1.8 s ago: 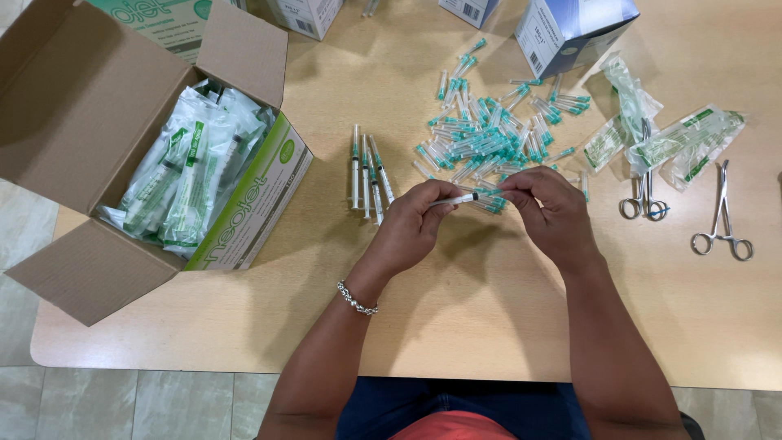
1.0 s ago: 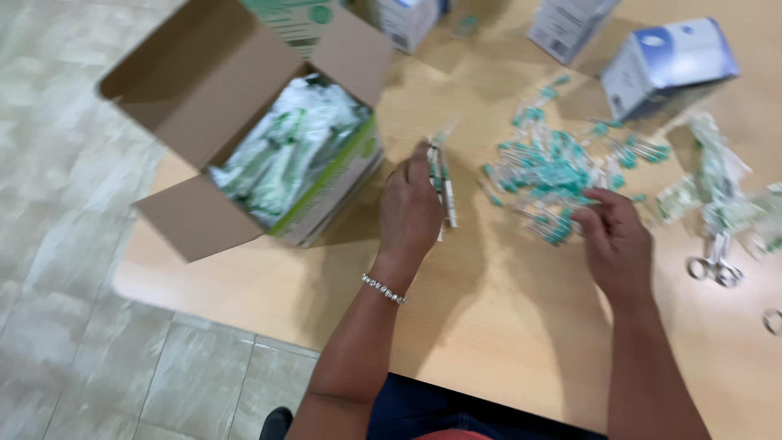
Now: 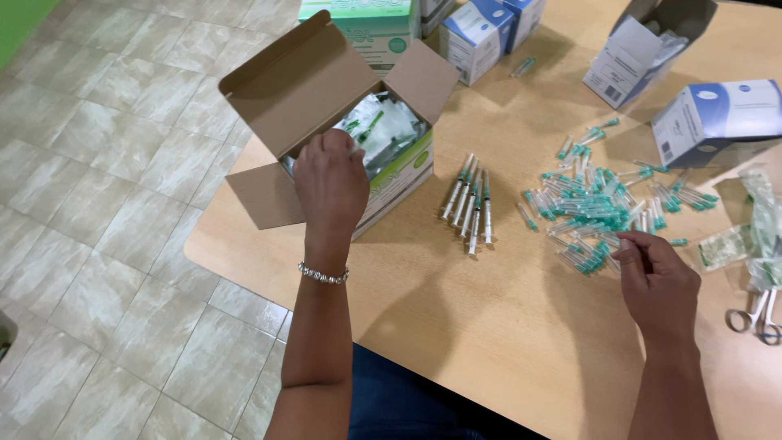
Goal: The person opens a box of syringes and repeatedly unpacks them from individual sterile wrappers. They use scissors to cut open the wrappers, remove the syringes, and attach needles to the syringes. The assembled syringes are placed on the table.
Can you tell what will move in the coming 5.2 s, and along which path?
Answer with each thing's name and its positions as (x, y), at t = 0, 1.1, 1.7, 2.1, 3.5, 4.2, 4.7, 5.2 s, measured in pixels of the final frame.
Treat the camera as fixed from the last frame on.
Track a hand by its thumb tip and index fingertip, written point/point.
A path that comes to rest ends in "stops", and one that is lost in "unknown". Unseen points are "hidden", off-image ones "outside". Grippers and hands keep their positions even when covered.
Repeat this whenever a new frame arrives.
steel scissors: (760, 308) (780, 286) (702, 244) (606, 250) outside stops
plastic syringe: hidden (517, 210) (536, 218) (528, 214) (523, 189) (568, 259) (575, 261) (577, 263)
clear and green syringe wrapper: (357, 132) (544, 204) (569, 211) (562, 204) (546, 174) (598, 259) (605, 254) (599, 257)
left hand: (358, 154)/(350, 151) (517, 214)/(522, 205) (526, 226)/(524, 212) (529, 225)/(524, 212) (511, 213)/(521, 190) (543, 245)/(540, 245) (545, 262)/(538, 254) (549, 267)/(549, 246)
right hand: (628, 245)/(623, 234) (743, 318)/(761, 318) (695, 277)/(652, 259) (592, 298)/(589, 290) (777, 341)/(775, 338) (599, 262)/(606, 259) (602, 253)/(612, 250) (581, 259)/(601, 252)

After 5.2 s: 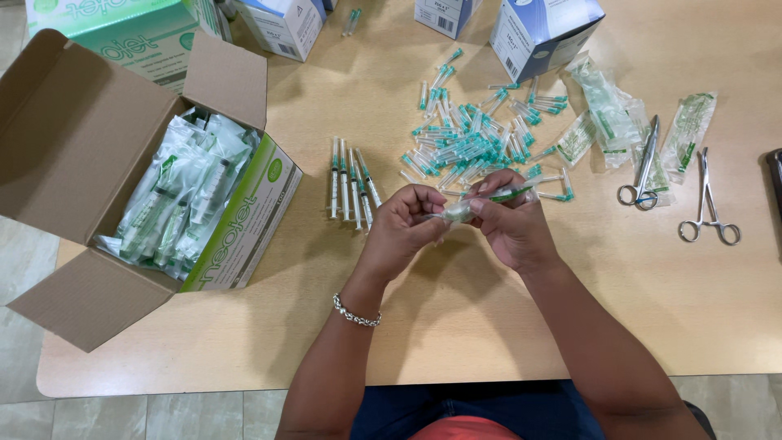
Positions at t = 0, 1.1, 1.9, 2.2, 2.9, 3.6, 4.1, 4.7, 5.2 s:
plastic syringe: (470, 208) (463, 217) (459, 210) (485, 207) (662, 155) (455, 207) (383, 161) (421, 178) (442, 192)
clear and green syringe wrapper: (479, 205) (455, 217) (429, 203) (415, 187) (615, 112) (644, 143) stops
left hand: (448, 222)/(441, 202) (450, 224)/(438, 215) (396, 190)/(391, 193) (370, 181)/(368, 185) (387, 180)/(384, 178) (453, 219)/(451, 209) (380, 178)/(375, 174) (407, 190)/(411, 179) (428, 201)/(431, 193)
right hand: (472, 203)/(487, 189) (454, 229)/(454, 208) (463, 224)/(462, 229) (489, 202)/(484, 220) (642, 149)/(643, 169) (467, 208)/(461, 197) (473, 196)/(476, 183) (477, 168)/(478, 165) (488, 173)/(489, 161)

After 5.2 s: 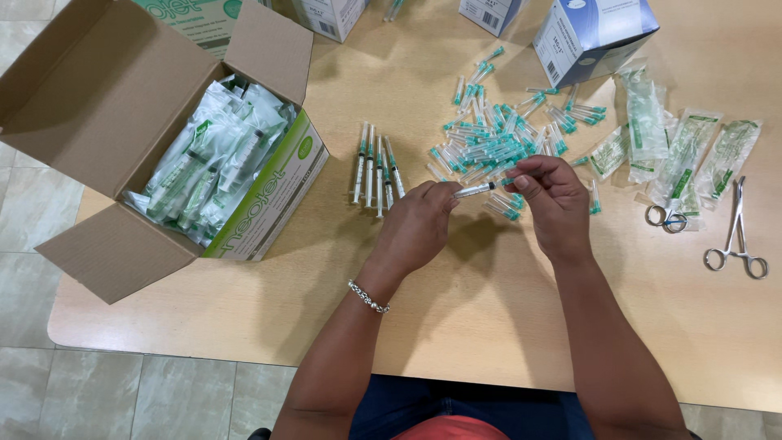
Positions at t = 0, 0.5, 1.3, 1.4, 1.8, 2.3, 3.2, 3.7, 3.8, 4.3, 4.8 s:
steel scissors: (670, 208) (670, 208) (670, 208) (670, 208) (670, 208) (670, 208) (670, 208) (670, 208) (670, 208) (679, 185) (695, 180)
plastic syringe: (470, 191) (464, 193) (345, 153) (347, 151) (349, 168) stops
clear and green syringe wrapper: (684, 163) (684, 163) (684, 163) (684, 163) (684, 163) (684, 163) (684, 163) (693, 148) (716, 141) (701, 151) (701, 151)
plastic syringe: hidden hidden hidden hidden hidden (180, 132) (453, 181) stops
clear and green syringe wrapper: hidden hidden hidden hidden hidden (196, 114) (470, 162) (478, 165) stops
left hand: (455, 198)/(458, 191) (460, 193)/(461, 184) (350, 168)/(343, 149) (349, 180)/(349, 169) (240, 141)/(246, 142) (194, 143)/(173, 150) (446, 194)/(448, 187) (453, 198)/(452, 191) stops
right hand: (520, 177)/(522, 165) (501, 190)/(499, 188) (511, 183)/(514, 167) (507, 189)/(510, 170) (523, 182)/(526, 163) (533, 182)/(529, 170) (721, 220)/(739, 205) (682, 187)/(678, 197) (699, 184)/(703, 193) (652, 215)/(682, 213) (669, 216)/(669, 211)

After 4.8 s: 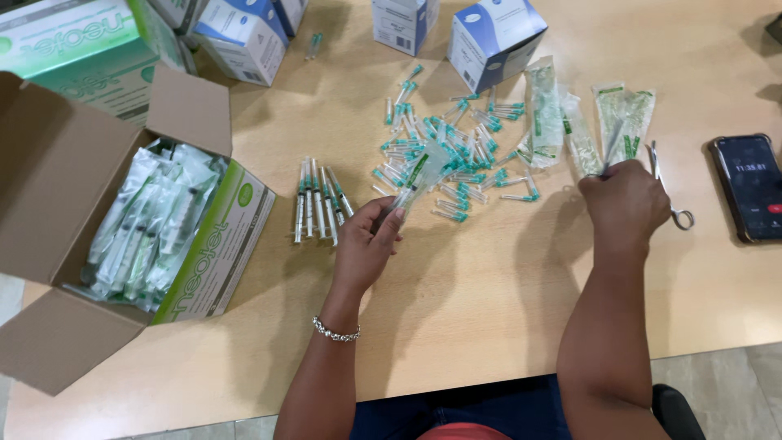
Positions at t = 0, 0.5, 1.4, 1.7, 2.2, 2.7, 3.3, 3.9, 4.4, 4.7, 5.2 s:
steel scissors: (610, 153) (453, 200) (479, 188) (607, 160) (555, 180) stops
plastic syringe: (402, 197) (381, 189) (378, 185) (381, 183) (414, 214) (433, 230) (431, 241) (418, 226) (436, 230) (437, 228) (440, 224)
clear and green syringe wrapper: (418, 176) (391, 166) (386, 163) (387, 156) (417, 213) (428, 230) (423, 242) (397, 223) (417, 230) (419, 233) (434, 222)
left hand: (400, 211)/(400, 203) (377, 201)/(379, 198) (372, 200)/(375, 190) (377, 206)/(373, 180) (407, 221)/(403, 205) (421, 230)/(420, 225) (410, 223)/(412, 226) (413, 214)/(407, 208) (421, 221)/(426, 214) (434, 223)/(431, 218) (435, 227)/(430, 221)
right hand: (601, 188)/(601, 183) (492, 240)/(477, 221) (507, 221)/(505, 206) (600, 173)/(619, 172) (476, 201)/(474, 175) (435, 234)/(427, 221) (449, 247)/(449, 249) (439, 229)/(438, 228) (420, 240)/(426, 231) (433, 235)/(433, 227) (434, 234)/(428, 229)

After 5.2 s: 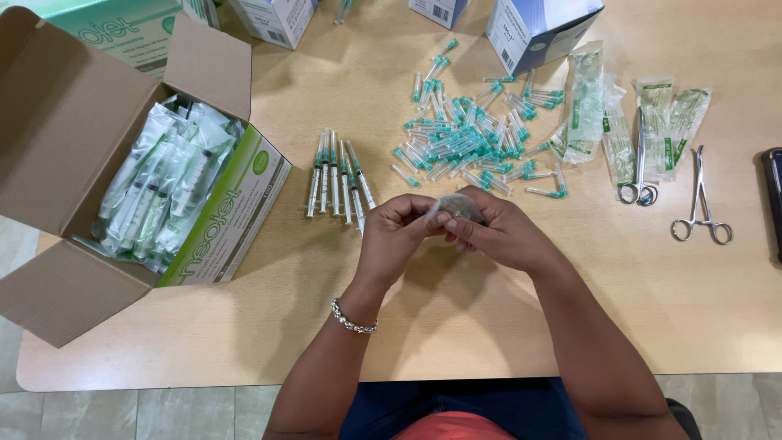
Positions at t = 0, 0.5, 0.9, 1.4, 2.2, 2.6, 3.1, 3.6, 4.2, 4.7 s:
plastic syringe: (458, 211) (458, 209) (472, 199) (491, 204) (551, 153) (393, 186) (395, 155) (423, 179) stops
clear and green syringe wrapper: (453, 209) (431, 198) (405, 177) (425, 192) (633, 135) stops
left hand: (453, 214)/(448, 207) (409, 190)/(406, 193) (370, 175)/(369, 178) (399, 181)/(390, 192) (436, 198)/(447, 196) (389, 173)/(406, 177) (393, 155)/(401, 145) (418, 187)/(418, 171) (416, 189)/(417, 175) (406, 188)/(413, 179)
right hand: (451, 221)/(445, 216) (449, 213)/(453, 226) (464, 205)/(465, 192) (466, 221)/(470, 207) (548, 137)/(572, 149) (433, 206)/(415, 202) (433, 178)/(428, 161) (454, 170)/(465, 165) (448, 177)/(452, 170) (445, 171)/(448, 160)

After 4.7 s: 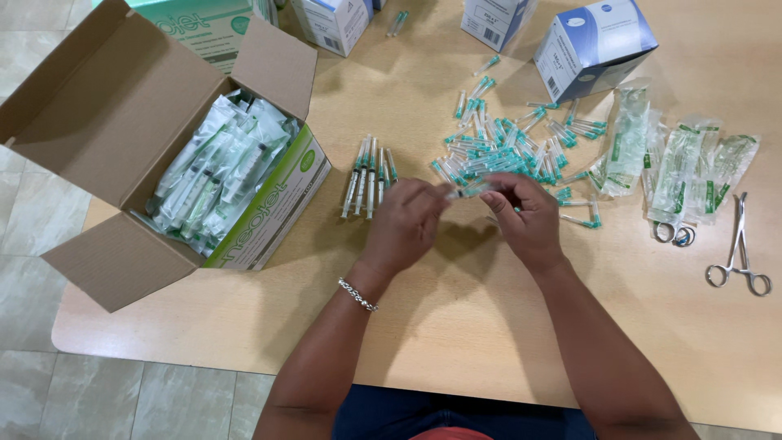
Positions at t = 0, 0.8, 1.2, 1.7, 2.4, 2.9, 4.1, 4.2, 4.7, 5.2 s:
steel scissors: (674, 225) (674, 225) (674, 225) (674, 225) (674, 225) (674, 225) (674, 225) (674, 225) (675, 222) (696, 133)
plastic syringe: (455, 193) (364, 181) stops
clear and green syringe wrapper: (676, 172) (676, 172) (676, 172) (676, 172) (676, 172) (676, 172) (683, 157) (690, 144) (628, 148) (628, 148)
syringe in sealed wrapper: hidden hidden hidden hidden (203, 126) (478, 176) (479, 193) (479, 192) (481, 195) (447, 167)
left hand: (445, 202)/(453, 194) (299, 159)/(305, 157) (216, 166)/(207, 158) (195, 169)/(182, 147) (185, 150)/(168, 147) (455, 192)/(461, 190) (447, 200)/(447, 206) (448, 199)/(448, 205) (448, 202)/(448, 208) (420, 188)/(424, 189)
right hand: (484, 189)/(488, 179) (497, 182)/(491, 181) (497, 182)/(491, 182) (491, 184)/(486, 184) (486, 187)/(482, 188) (497, 198)/(521, 146) (684, 199)/(701, 182) (691, 179)/(704, 176) (679, 231)/(692, 223) (666, 167)/(678, 142)

